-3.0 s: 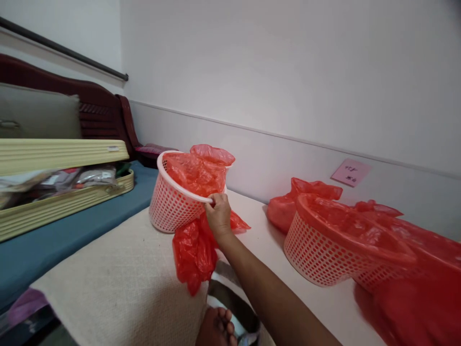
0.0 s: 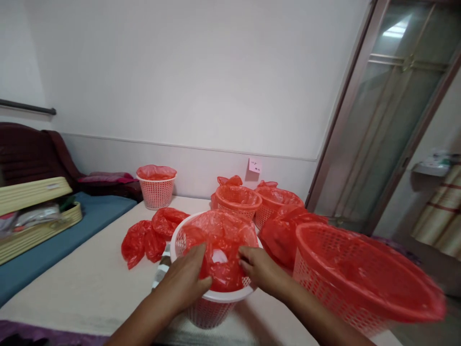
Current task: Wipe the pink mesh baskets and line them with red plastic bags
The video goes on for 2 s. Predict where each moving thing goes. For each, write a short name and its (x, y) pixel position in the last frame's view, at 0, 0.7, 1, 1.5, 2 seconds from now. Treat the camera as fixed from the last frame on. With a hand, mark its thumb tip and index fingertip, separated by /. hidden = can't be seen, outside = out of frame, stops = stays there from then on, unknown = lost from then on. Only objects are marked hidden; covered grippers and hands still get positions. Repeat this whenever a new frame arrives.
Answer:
red plastic liner bag: (218, 250) (214, 252) (211, 262) (212, 262) (214, 264)
left hand: (209, 276)/(212, 247) (204, 283)/(217, 274) (203, 275)/(210, 247) (198, 275)/(209, 267) (201, 275)/(211, 272)
right hand: (243, 263)/(243, 269) (235, 227)/(236, 217) (212, 262)/(212, 262) (219, 262)/(216, 259) (223, 257)/(217, 253)

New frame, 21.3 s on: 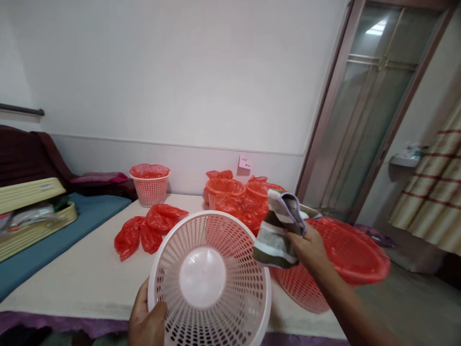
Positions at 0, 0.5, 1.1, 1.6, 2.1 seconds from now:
pale pink mesh basket: (209, 284) (230, 291) (223, 291) (215, 285) (208, 282)
striped cleaning cloth: (279, 232) (172, 253) (183, 244) (251, 237) (268, 284)
left hand: (170, 301)/(161, 273) (186, 296)/(181, 266) (184, 299)/(178, 268) (172, 299)/(165, 272) (168, 299)/(159, 274)
right hand: (284, 233)/(282, 228) (202, 250)/(186, 238) (208, 234)/(198, 228) (254, 239)/(248, 231) (269, 277)/(262, 268)

